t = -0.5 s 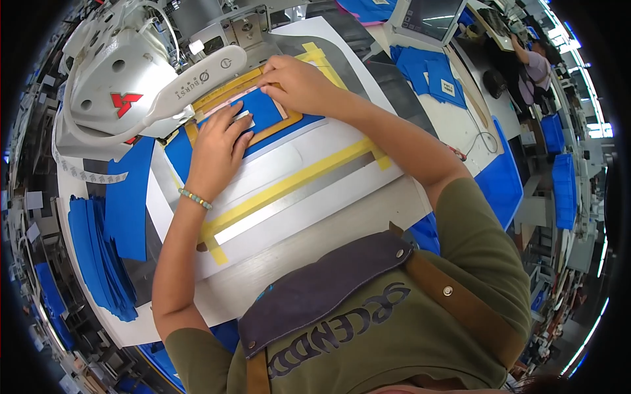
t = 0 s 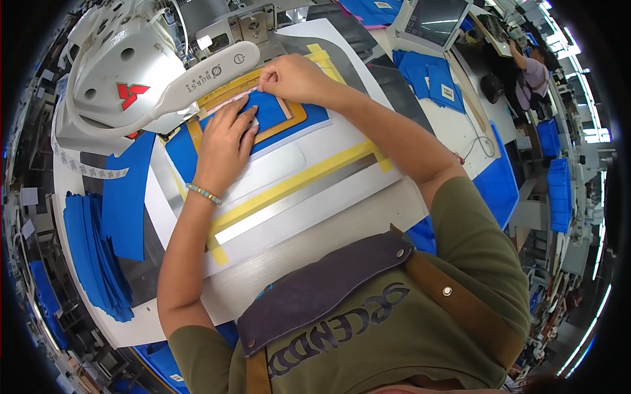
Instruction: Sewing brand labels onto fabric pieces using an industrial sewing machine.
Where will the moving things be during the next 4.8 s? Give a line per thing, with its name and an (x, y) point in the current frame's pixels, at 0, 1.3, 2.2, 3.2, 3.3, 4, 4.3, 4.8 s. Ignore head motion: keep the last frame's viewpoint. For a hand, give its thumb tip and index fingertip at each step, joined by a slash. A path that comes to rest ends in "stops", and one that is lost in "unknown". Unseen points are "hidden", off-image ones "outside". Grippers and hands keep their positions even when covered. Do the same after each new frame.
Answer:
blue fabric piece: (248, 120) (248, 122) (235, 125) (204, 139) (201, 141) (194, 147) stops
small white brand label: (249, 121) hidden (236, 124) hidden hidden hidden hidden (189, 157)
left hand: (254, 127)/(254, 110) (262, 133)/(259, 106) (251, 152)/(247, 123) (226, 154)/(218, 131) (222, 155)/(215, 132) (213, 173)/(213, 150) (214, 175)/(214, 150) (213, 179)/(213, 151)
right hand: (263, 89)/(268, 89) (282, 100)/(269, 90) (273, 107)/(268, 99) (228, 126)/(222, 117) (225, 128)/(218, 119) (223, 121)/(209, 118) (223, 123)/(208, 116) (239, 152)/(222, 152)

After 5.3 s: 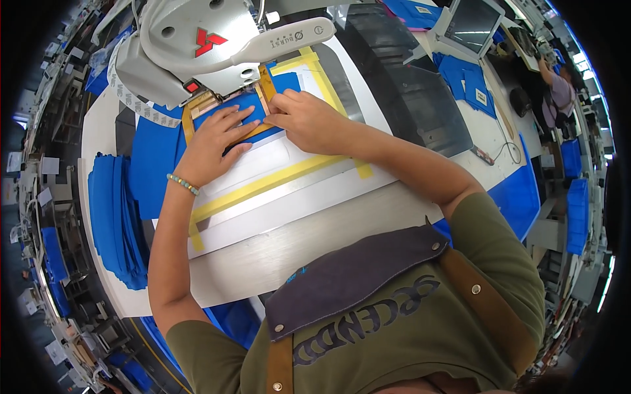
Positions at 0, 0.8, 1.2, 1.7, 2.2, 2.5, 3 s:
blue fabric piece: (239, 115) (231, 96) (232, 103) (230, 105) (230, 105) (285, 80) (253, 79)
small white brand label: hidden hidden (222, 102) (222, 102) (222, 102) (222, 102) (261, 72)
left hand: (247, 146)/(257, 123) (236, 115)/(243, 100) (163, 144)/(156, 127) (146, 154)/(138, 141) (144, 149)/(135, 135) (200, 102)/(192, 95) (203, 95)/(196, 92)
right hand: (286, 127)/(269, 123) (298, 101)/(286, 96) (295, 103)/(285, 100) (374, 80)/(366, 76) (298, 117)/(292, 107) (294, 126)/(294, 110) (291, 122)/(294, 109)

